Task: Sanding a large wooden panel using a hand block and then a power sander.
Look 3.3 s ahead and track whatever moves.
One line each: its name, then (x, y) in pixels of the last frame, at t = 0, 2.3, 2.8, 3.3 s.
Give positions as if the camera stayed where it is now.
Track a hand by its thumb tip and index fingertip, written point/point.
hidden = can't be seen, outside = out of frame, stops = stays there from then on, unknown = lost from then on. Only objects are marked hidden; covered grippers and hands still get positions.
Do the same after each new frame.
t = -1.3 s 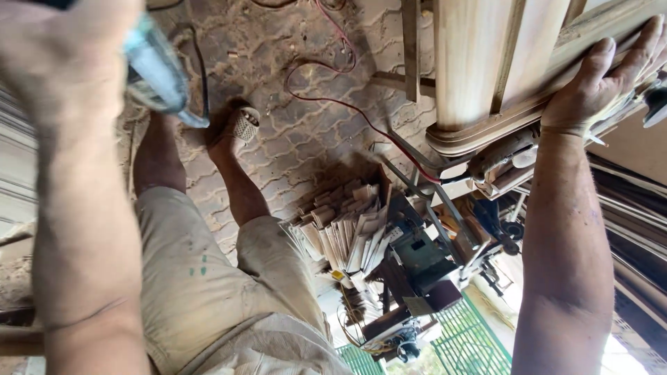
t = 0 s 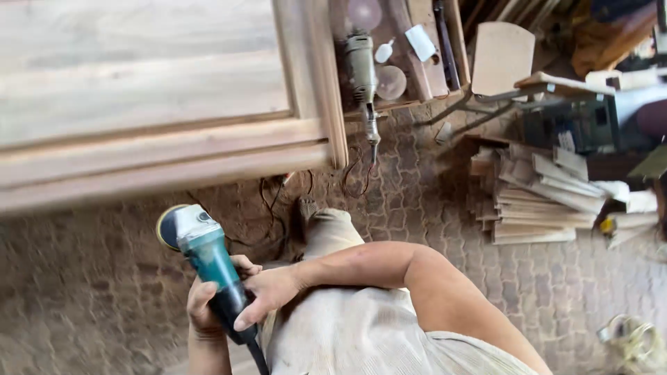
small white glue bottle: (384, 52) (428, 201) (357, 257) (350, 263)
right hand: (245, 325)/(255, 317) (373, 209)/(381, 202) (313, 254)/(314, 244) (346, 259)/(339, 254)

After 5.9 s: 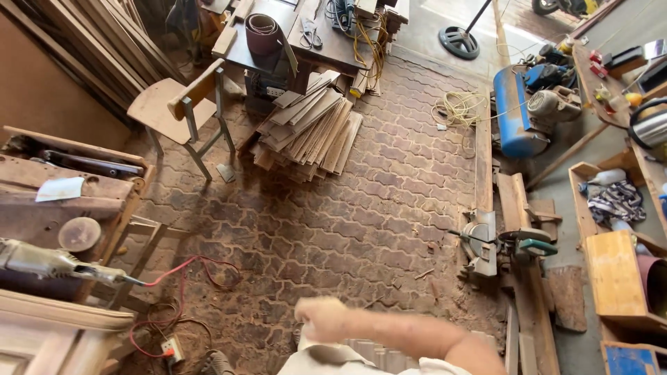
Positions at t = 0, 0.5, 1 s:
right hand: (310, 325)/(307, 328) (262, 325)/(259, 308) (261, 347)/(265, 333)

